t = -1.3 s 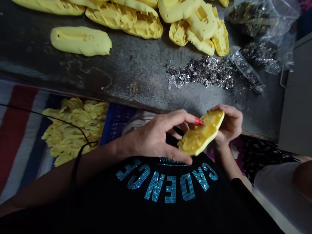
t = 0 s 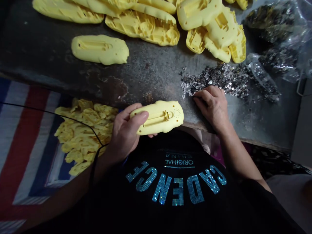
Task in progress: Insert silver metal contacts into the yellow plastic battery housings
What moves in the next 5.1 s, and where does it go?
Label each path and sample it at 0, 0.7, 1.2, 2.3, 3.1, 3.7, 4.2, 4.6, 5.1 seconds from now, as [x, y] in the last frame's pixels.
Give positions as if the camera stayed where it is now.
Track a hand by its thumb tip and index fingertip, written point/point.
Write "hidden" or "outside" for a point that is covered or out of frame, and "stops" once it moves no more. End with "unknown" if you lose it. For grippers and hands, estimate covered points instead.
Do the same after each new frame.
yellow plastic battery housing: [157, 118] [164, 119] [175, 123] [187, 137] [184, 130] [196, 136] [210, 142] [194, 129] [152, 116]
small silver metal contact: hidden [199, 105] [201, 108] [200, 133] [200, 127] hidden hidden hidden hidden
left hand: [152, 113]/[146, 117] [160, 114]/[151, 121] [172, 119]/[160, 127] [188, 127]/[173, 139] [185, 122]/[170, 132] [205, 157]/[192, 149] [203, 174]/[221, 135] [183, 163]/[195, 119] [134, 141]/[152, 95]
right hand: [195, 97]/[194, 98] [202, 105]/[199, 106] [208, 110]/[206, 110] [198, 141]/[211, 128] [202, 130]/[211, 124] [197, 133]/[205, 116] [211, 139]/[225, 124] [198, 126]/[205, 112] [186, 76]/[187, 74]

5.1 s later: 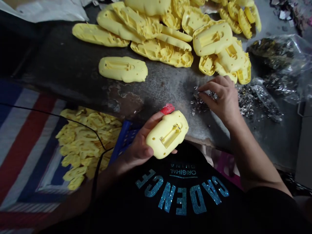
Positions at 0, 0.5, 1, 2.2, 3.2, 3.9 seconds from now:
yellow plastic battery housing: [167, 134] [169, 134] [186, 141] [188, 146] [194, 157] [201, 153]
small silver metal contact: hidden hidden hidden [208, 123] [204, 148] hidden
left hand: [152, 160]/[167, 112] [155, 154]/[168, 111] [168, 147]/[187, 121] [169, 153]/[189, 127] [187, 175]/[195, 132] [196, 193]/[201, 133]
right hand: [198, 95]/[198, 94] [197, 95]/[197, 97] [224, 123]/[221, 123] [213, 124]/[213, 123] [208, 156]/[200, 155] [209, 154]/[209, 131]

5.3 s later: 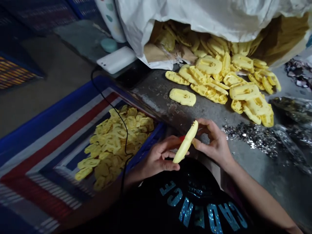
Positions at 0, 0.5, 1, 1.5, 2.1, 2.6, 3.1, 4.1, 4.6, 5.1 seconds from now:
yellow plastic battery housing: [186, 142] [137, 135] hidden hidden hidden hidden hidden hidden hidden hidden
yellow plastic battery housing: [182, 97] [182, 97] [186, 115] [224, 140] [227, 181] [215, 176] [216, 173] [234, 168] [240, 172] [242, 174]
small silver metal contact: hidden hidden hidden hidden hidden hidden [265, 163] [262, 165] [251, 168] [249, 168]
left hand: [178, 170]/[185, 143] [133, 142]/[131, 139] [181, 136]/[177, 116] [221, 154]/[217, 128] [230, 176]/[223, 170] [212, 175]/[210, 167] [218, 166]/[205, 156] [227, 161]/[224, 153] [231, 170]/[223, 156] [232, 175]/[227, 159]
right hand: [190, 139]/[194, 123] [182, 108]/[186, 93] [187, 127]/[193, 109] [218, 158]/[221, 133] [252, 163]/[254, 154] [280, 163]/[278, 156] [272, 170]/[270, 168] [265, 168]/[263, 167] [251, 174]/[252, 172] [251, 175]/[249, 172]

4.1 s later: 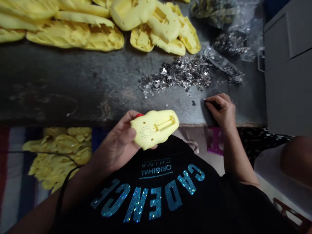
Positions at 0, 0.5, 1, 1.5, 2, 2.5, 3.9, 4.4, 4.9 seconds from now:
yellow plastic battery housing: [155, 129] [152, 133] [145, 136] [148, 134] [146, 136] [171, 131] [129, 125] [122, 126] [123, 122]
small silver metal contact: [204, 101] [176, 116] [172, 118] [174, 119] hidden hidden hidden hidden hidden
left hand: [136, 129]/[141, 118] [133, 140]/[136, 124] [131, 146]/[131, 127] [131, 142]/[133, 126] [132, 147]/[133, 128] [161, 170]/[156, 143] [100, 102]/[120, 117] [132, 169]/[98, 110] [99, 149]/[107, 110]
right hand: [207, 103]/[206, 102] [180, 121]/[175, 120] [179, 123]/[170, 123] [182, 122]/[171, 119] [180, 121]/[173, 116] [175, 127]/[178, 114] [141, 123]/[145, 99] [131, 121]/[144, 117] [176, 108]/[174, 107]

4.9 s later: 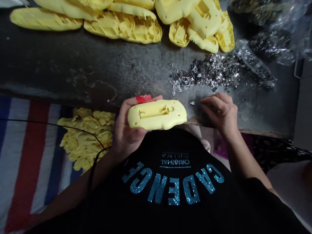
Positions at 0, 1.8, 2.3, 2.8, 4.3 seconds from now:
yellow plastic battery housing: [157, 114] [167, 134] [174, 132] [189, 133] [155, 114]
small silver metal contact: [193, 103] [180, 128] hidden hidden hidden
left hand: [140, 136]/[143, 101] [176, 167]/[150, 129] [176, 163]/[166, 129] [183, 171]/[183, 115] [145, 135]/[149, 96]
right hand: [200, 106]/[198, 105] [181, 130]/[185, 129] [180, 130]/[182, 108] [190, 128]/[195, 106] [190, 90]/[188, 90]

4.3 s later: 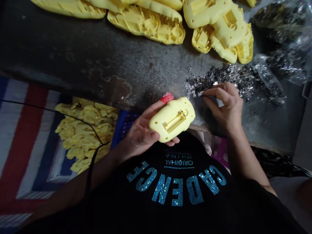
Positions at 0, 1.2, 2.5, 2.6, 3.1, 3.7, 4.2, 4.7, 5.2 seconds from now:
yellow plastic battery housing: [172, 119] [184, 139] [180, 120] [170, 116] [74, 133] hidden hidden hidden hidden
yellow plastic battery housing: hidden hidden hidden hidden hidden [148, 25] [164, 71] [200, 130] [189, 125]
small silver metal contact: [201, 94] [199, 134] hidden hidden hidden hidden hidden hidden hidden
left hand: [162, 139]/[167, 100] [180, 164]/[183, 112] [174, 153]/[179, 122] [166, 150]/[167, 118] [83, 147]/[68, 143] [89, 108]/[93, 97] [148, 73]/[141, 65] [188, 136]/[186, 123] [183, 127]/[178, 119]
right hand: [204, 97]/[202, 96] [206, 145]/[195, 144] [186, 120]/[190, 96] [178, 117]/[180, 92] [173, 47]/[170, 35] [166, 31]/[173, 33] [188, 100]/[185, 93] [218, 129]/[211, 121] [230, 113]/[229, 116]

